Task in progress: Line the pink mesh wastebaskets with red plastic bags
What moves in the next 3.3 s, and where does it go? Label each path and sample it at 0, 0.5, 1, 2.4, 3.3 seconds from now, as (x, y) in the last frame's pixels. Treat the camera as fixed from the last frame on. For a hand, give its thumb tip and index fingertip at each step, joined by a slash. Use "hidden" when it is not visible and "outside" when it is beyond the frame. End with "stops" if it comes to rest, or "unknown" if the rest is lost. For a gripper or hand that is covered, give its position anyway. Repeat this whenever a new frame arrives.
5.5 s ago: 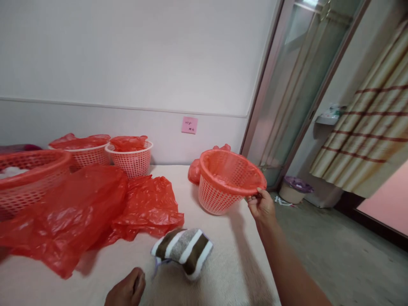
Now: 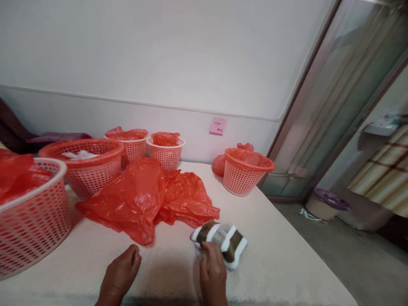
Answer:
brown and white striped cloth: (222, 241) (219, 236) (221, 242) (227, 245) (220, 226)
right hand: (207, 254)/(202, 244) (220, 247)/(217, 228) (227, 234)/(222, 233) (242, 242)/(238, 242) (200, 216)/(197, 216)

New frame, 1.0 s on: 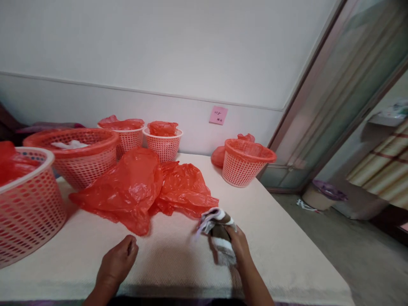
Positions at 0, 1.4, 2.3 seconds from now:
brown and white striped cloth: (218, 232) (224, 235) (217, 217)
left hand: (133, 244)/(132, 250) (133, 243)/(132, 250) (137, 241)/(139, 245)
right hand: (225, 224)/(219, 223) (240, 232)/(236, 232) (197, 207)/(195, 207)

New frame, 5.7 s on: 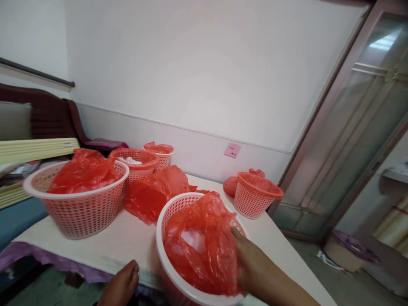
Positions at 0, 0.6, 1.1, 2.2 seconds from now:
pale pink mesh wastebasket: (198, 253) (202, 248) (204, 245) (205, 243)
red plastic bag with white waste: (201, 243) (199, 243) (197, 243) (207, 250)
left hand: (137, 271)/(137, 276) (137, 267)/(137, 273) (154, 248)/(151, 234) (181, 233)/(189, 231)

